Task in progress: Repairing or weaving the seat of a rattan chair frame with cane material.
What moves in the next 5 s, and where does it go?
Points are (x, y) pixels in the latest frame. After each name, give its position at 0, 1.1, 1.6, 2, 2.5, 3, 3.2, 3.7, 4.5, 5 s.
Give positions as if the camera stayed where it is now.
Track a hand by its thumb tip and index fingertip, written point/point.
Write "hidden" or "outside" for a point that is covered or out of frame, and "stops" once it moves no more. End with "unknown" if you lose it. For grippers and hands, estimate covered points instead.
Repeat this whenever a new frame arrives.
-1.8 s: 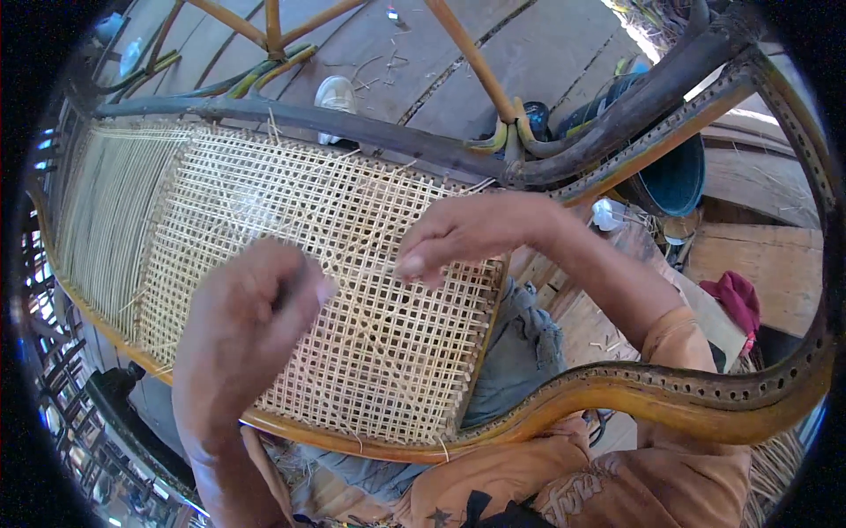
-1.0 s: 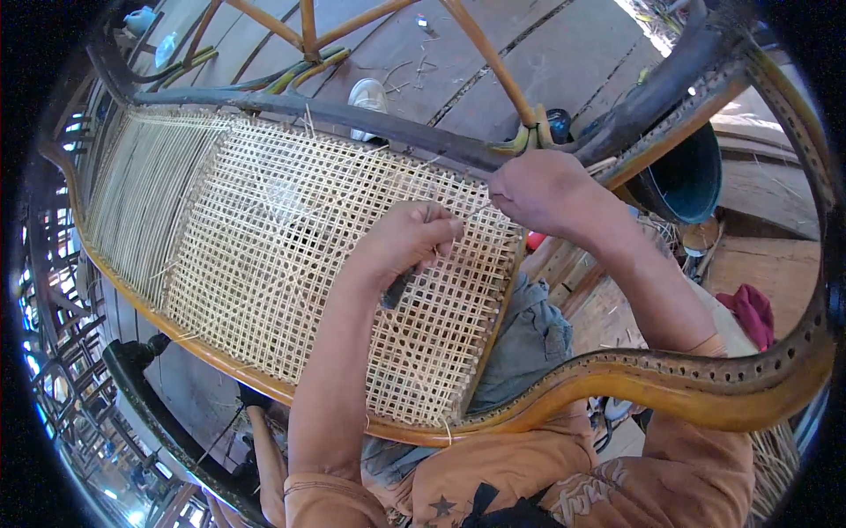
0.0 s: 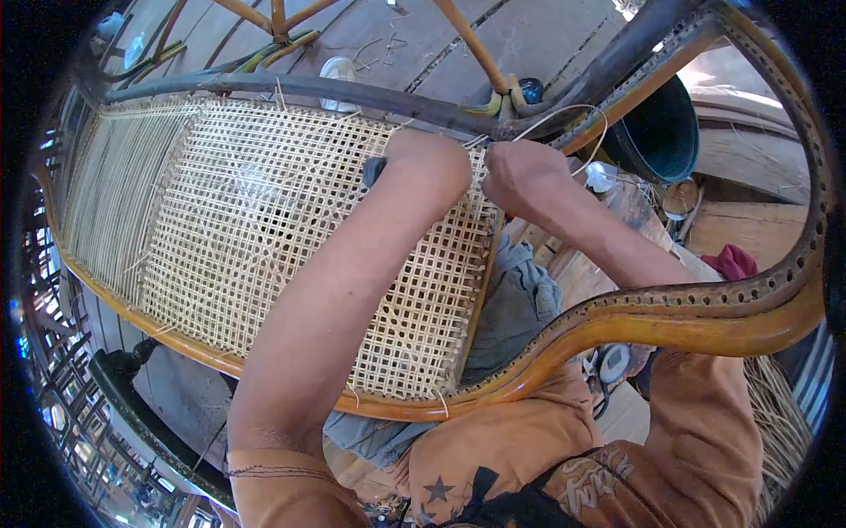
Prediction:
small knife with dark handle: (375, 170) (427, 157) (409, 150) (411, 156) (418, 154) (352, 153) (266, 178) (384, 150) (362, 150) (248, 223)
thin cane strand: (582, 108) (563, 114) (560, 113) (561, 110) (559, 108) (503, 115) (509, 138) (518, 136) (493, 120) (491, 130)
left hand: (442, 177)/(435, 176) (466, 189)/(463, 181) (463, 179)/(463, 170) (462, 193)/(462, 178) (459, 185)/(458, 179) (408, 178)/(400, 174) (381, 188)/(350, 182) (437, 186)/(441, 180) (423, 181)/(417, 175) (366, 200)/(334, 204)
right hand: (500, 179)/(506, 181) (498, 186)/(507, 186) (495, 187)/(506, 187) (513, 217)/(511, 197) (504, 203)/(507, 197) (486, 156)/(493, 150) (422, 175)/(429, 167) (479, 186)/(487, 180) (482, 188)/(477, 179) (450, 187)/(449, 178)

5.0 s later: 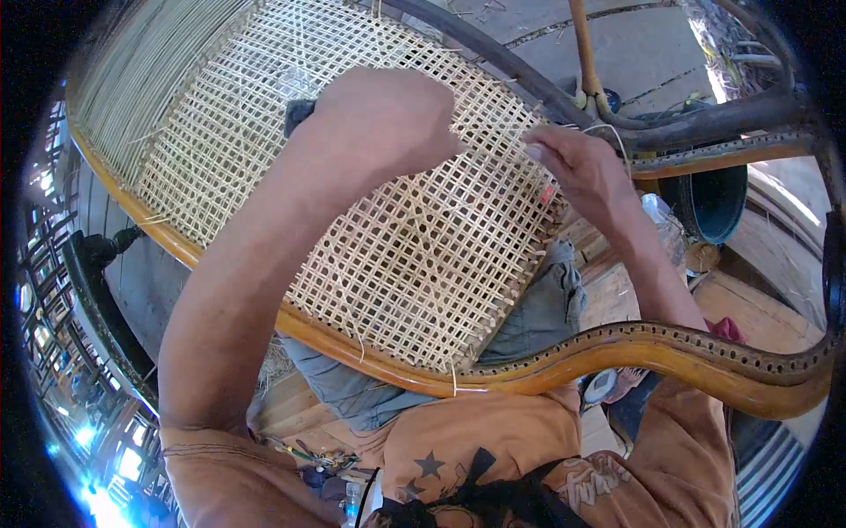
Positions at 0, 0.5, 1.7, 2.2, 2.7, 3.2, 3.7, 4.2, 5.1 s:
small knife with dark handle: (303, 117) (445, 105) (440, 94) (454, 116) (474, 150) (462, 154) (306, 176) (248, 205) (174, 259)
thin cane strand: (601, 127) (598, 118) hidden hidden (584, 120) (513, 166) (438, 171) (415, 186) (376, 207)
left hand: (451, 139)/(410, 131) (499, 158)/(497, 154) (482, 131)/(480, 114) (498, 131)/(485, 130) (528, 135)/(507, 158) (467, 172)/(434, 186) (330, 182)/(303, 215) (276, 206)/(253, 240) (165, 219)/(166, 252)
right hand: (535, 161)/(533, 153) (550, 179)/(552, 179) (541, 142)/(543, 141) (572, 147)/(571, 141) (574, 168)/(576, 169) (574, 156)/(563, 140) (571, 152)/(563, 141) (561, 173)/(557, 162) (556, 165)/(556, 156)

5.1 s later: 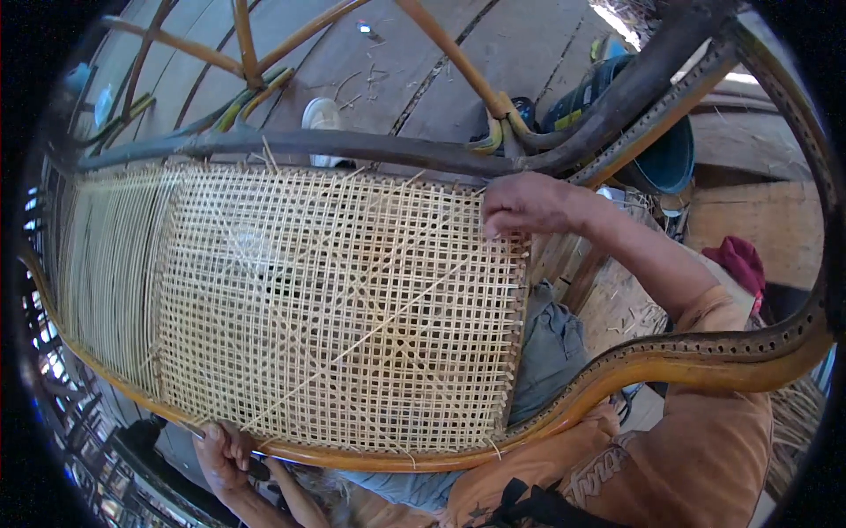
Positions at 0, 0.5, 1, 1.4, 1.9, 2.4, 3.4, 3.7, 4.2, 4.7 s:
small knife with dark handle: (227, 449) (404, 292) hidden hidden hidden hidden hidden (438, 314) (557, 211) (549, 245)
left hand: (205, 425)/(218, 445) (407, 310)/(391, 294) (451, 260)/(438, 252) (446, 221)/(438, 219) (448, 216)/(440, 212) (447, 213)/(443, 215) (450, 223)/(446, 231) (424, 251)/(444, 259) (480, 216)/(472, 216) (488, 229)/(484, 222)
right hand: (495, 231)/(493, 219) (503, 229)/(493, 227) (497, 222)/(494, 216) (499, 183)/(499, 183) (498, 187)/(503, 191) (497, 186)/(488, 183) (503, 201)/(495, 197) (528, 201)/(518, 190) (552, 252)/(542, 232) (544, 271)/(536, 259)

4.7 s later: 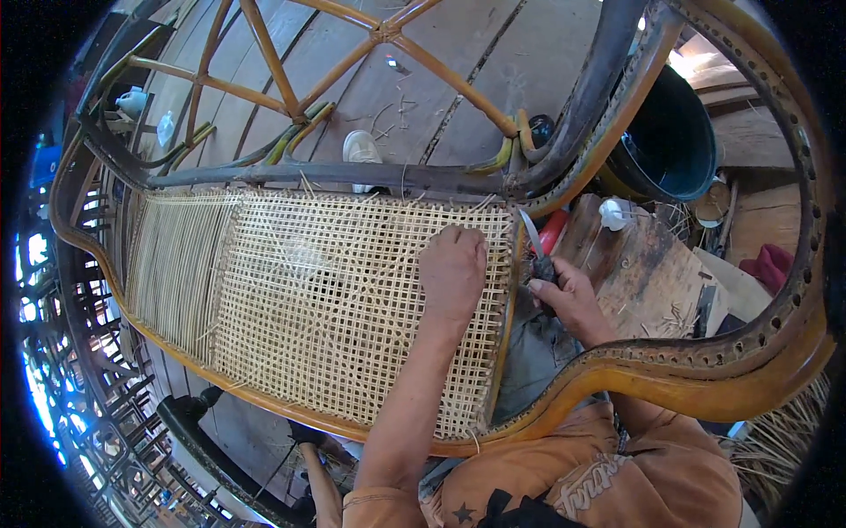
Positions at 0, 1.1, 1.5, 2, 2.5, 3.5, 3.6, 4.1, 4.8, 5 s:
rattan chair with woven cane panel: (354, 277) (354, 277) (354, 277) (354, 277) (354, 277) (354, 277) (354, 277) (262, 259) (249, 269) (262, 247)
small knife with dark handle: (541, 259) hidden hidden (491, 213) (486, 226) hidden hidden hidden hidden hidden
left hand: (483, 245)/(479, 239) (502, 228)/(502, 218) (496, 232)/(487, 225) (448, 268)/(436, 280) (442, 270)/(434, 282) (446, 264)/(440, 270) (443, 258)/(435, 256) (470, 372)/(445, 356) (494, 395)/(492, 378) (491, 406)/(499, 394)
right hand: (533, 284)/(530, 273) (546, 229)/(539, 229) (519, 205)/(501, 189) (498, 234)/(495, 226) (496, 242)/(494, 230) (502, 204)/(492, 194) (503, 184)/(488, 174) (602, 196)/(597, 191) (627, 273)/(630, 265) (645, 296)/(650, 292)

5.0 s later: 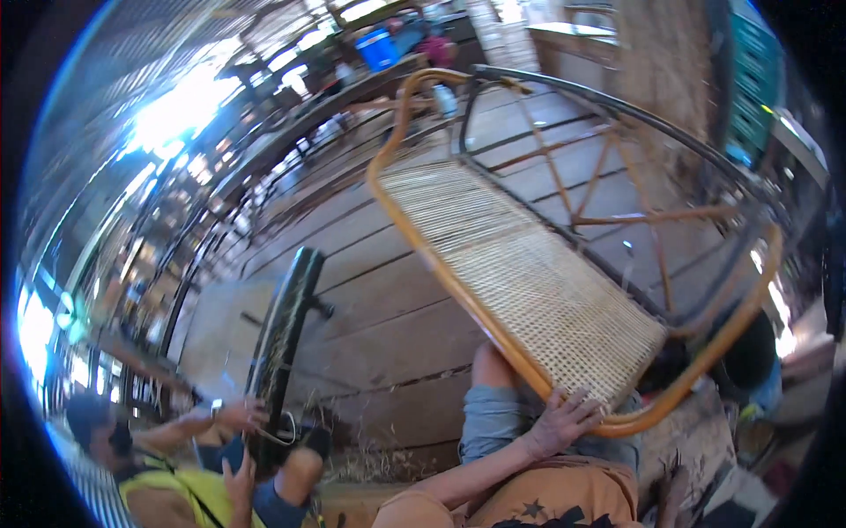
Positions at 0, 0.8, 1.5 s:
rattan chair with woven cane panel: (549, 271) (652, 217) (678, 205)
left hand: (584, 425)/(600, 412) (721, 293)/(726, 268) (752, 238)/(753, 218)
right hand: (670, 472)/(673, 472) (641, 501)/(653, 493) (645, 502)/(653, 497)

